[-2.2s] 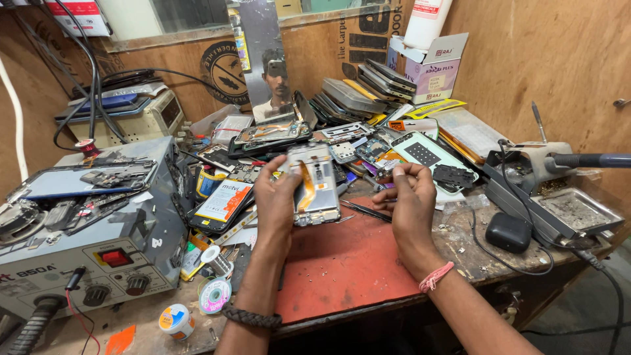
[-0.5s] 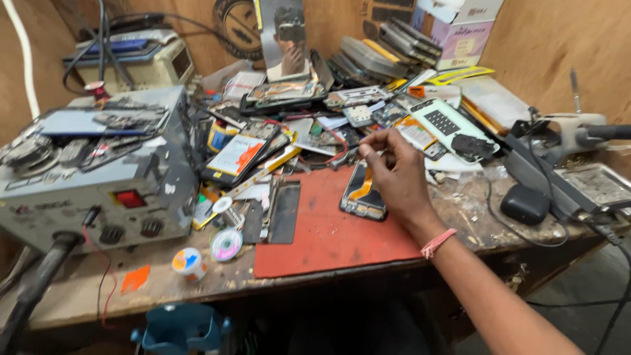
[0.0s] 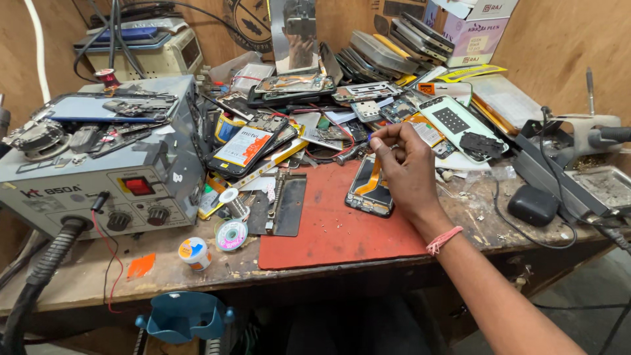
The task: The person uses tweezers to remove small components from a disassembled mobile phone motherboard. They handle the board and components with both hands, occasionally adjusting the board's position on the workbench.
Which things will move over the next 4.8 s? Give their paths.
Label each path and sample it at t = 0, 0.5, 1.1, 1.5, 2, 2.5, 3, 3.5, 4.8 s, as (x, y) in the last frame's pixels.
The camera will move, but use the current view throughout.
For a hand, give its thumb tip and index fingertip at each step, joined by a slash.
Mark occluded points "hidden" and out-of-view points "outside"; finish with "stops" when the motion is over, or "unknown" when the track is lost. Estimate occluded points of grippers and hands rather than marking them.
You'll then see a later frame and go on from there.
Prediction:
left hand: outside (425, 335)/(430, 334) (356, 155)/(351, 150) (356, 157)/(356, 152) (351, 153)/(352, 150) (348, 156)/(345, 151) (338, 153)/(336, 153) (340, 152)/(340, 152) (310, 133)/(312, 149)
right hand: (374, 142)/(377, 140) (373, 139)/(376, 136) (366, 146)/(370, 143) (361, 154)/(364, 147) (365, 151)/(365, 150) (362, 159)/(365, 155) (366, 155)/(366, 150) stops

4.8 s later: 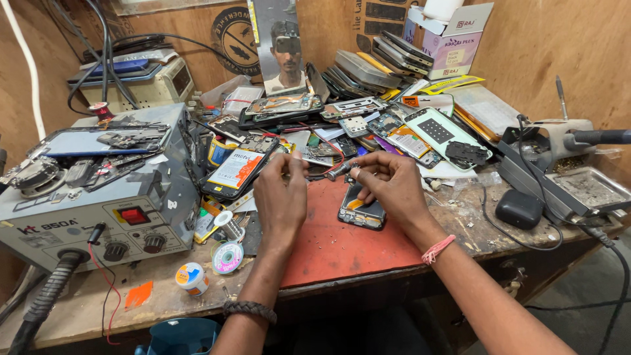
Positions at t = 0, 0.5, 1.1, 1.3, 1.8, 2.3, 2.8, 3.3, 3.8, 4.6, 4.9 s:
black metal tweezers: hidden hidden hidden hidden hidden hidden hidden hidden (414, 159) (362, 155) (347, 172)
left hand: (298, 154)/(301, 169) (307, 171)/(304, 164) (338, 183)/(331, 178) (341, 184)/(332, 179) (340, 183)/(331, 176) (334, 172)/(323, 169) (331, 175)/(321, 171) (329, 177)/(320, 171) (329, 181)/(323, 175) (307, 166)/(298, 161) (313, 170)/(307, 162)
right hand: (354, 173)/(352, 166) (353, 173)/(349, 167) (350, 178)/(346, 170) (349, 178)/(345, 171) (349, 177)/(345, 170) (393, 150)/(383, 146) (401, 181)/(406, 181) (415, 181)/(417, 177) (415, 155)/(418, 152) (371, 142)/(363, 143) (341, 171)/(345, 169)

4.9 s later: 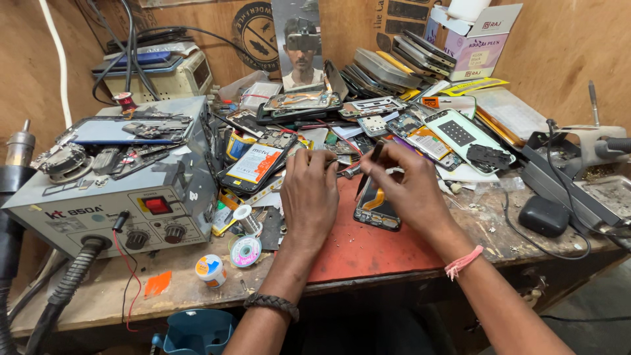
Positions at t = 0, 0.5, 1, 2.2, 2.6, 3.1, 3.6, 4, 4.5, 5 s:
black metal tweezers: (370, 168) (400, 154) (405, 153) (403, 155) (401, 155) (401, 154) (402, 159) (404, 153) (401, 157) (400, 164)
small phone circuit board: hidden (347, 167) (359, 165) (362, 164) (361, 164) (362, 163) (361, 165) (364, 169) (363, 165) (360, 165)
left hand: (335, 165)/(329, 156) (346, 164)/(340, 156) (353, 168)/(354, 157) (352, 165)/(353, 160) (351, 164)/(353, 159) (351, 164)/(353, 159) (351, 165)/(353, 159) (356, 171)/(358, 165) (353, 166)/(353, 161) (350, 166)/(352, 159)
right hand: (364, 166)/(368, 165) (382, 155)/(374, 147) (389, 153)/(381, 157) (389, 155)/(378, 154) (388, 156)/(377, 155) (388, 156)/(379, 153) (379, 161)/(374, 155) (380, 160)/(377, 157) (378, 163)/(377, 155) (373, 166)/(373, 155)

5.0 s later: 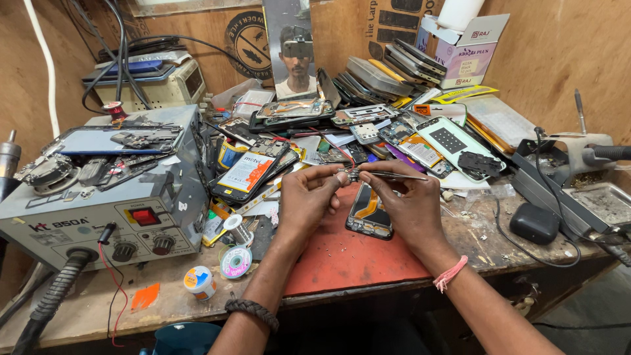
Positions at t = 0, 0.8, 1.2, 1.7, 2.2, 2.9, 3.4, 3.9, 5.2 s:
black metal tweezers: (390, 175) (391, 173) (390, 173) (390, 173) (390, 173) (394, 175) (356, 174) (353, 179) (352, 179)
small phone circuit board: (352, 176) (343, 178) (343, 179) (343, 179) (344, 178) (338, 181) stops
left hand: (342, 176)/(344, 169) (332, 172)/(343, 164) (333, 172)/(343, 164) (332, 172)/(344, 165) (333, 171)/(345, 165) (329, 170)/(334, 166) stops
right hand: (364, 177)/(363, 166) (365, 178)/(361, 167) (364, 179)/(360, 169) (366, 178)/(362, 168) (365, 179)/(361, 168) (376, 175)/(372, 166) (371, 187)/(359, 161) (352, 190)/(347, 175) (354, 191)/(350, 176)

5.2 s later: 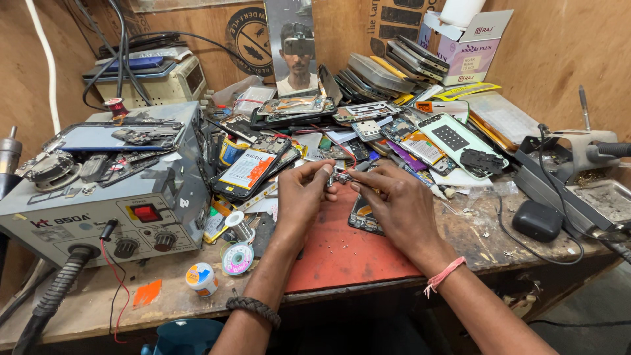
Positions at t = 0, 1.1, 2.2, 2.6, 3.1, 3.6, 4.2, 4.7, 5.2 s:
black metal tweezers: (353, 176) (357, 179) (366, 177) (359, 179) (359, 182) (368, 182) (366, 184) (377, 173) (400, 155)
small phone circuit board: (338, 177) (343, 178) (344, 177) (343, 177) (341, 183) (343, 181) (344, 180) (327, 174) (326, 173)
left hand: (329, 166)/(335, 162) (335, 167)/(338, 167) (334, 167)/(335, 168) (334, 168)/(336, 166) (337, 172)/(337, 169) (337, 171)/(338, 167) (337, 169)/(338, 167) (321, 168)/(315, 161) (318, 171)/(323, 159)
right hand: (355, 187)/(350, 172) (360, 186)/(357, 175) (363, 181)/(364, 167) (359, 185)/(359, 171) (362, 186)/(359, 178) (364, 182)/(364, 178) (359, 185)/(360, 174) (372, 174)/(376, 167) (404, 172)/(406, 152)

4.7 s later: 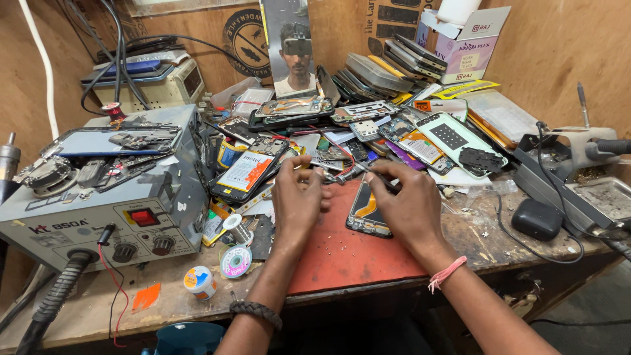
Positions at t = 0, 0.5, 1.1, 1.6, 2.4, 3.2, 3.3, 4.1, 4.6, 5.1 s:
black metal tweezers: (375, 175) (398, 156) (379, 175) (369, 179) (371, 178) (380, 180) (385, 184) stops
left hand: (319, 170)/(312, 163) (316, 173)/(321, 161) (331, 177)/(330, 173) (334, 177)/(327, 171) (341, 178)/(338, 165) (340, 183)/(332, 178) stops
right hand: (370, 175)/(373, 168) (402, 172)/(403, 152) (401, 190)/(384, 164) (388, 186)/(372, 173) (380, 176)/(371, 166) (391, 167)/(387, 158) (406, 166)/(402, 160) (459, 212)/(454, 206) (450, 220)/(453, 216) (442, 208)/(454, 208)

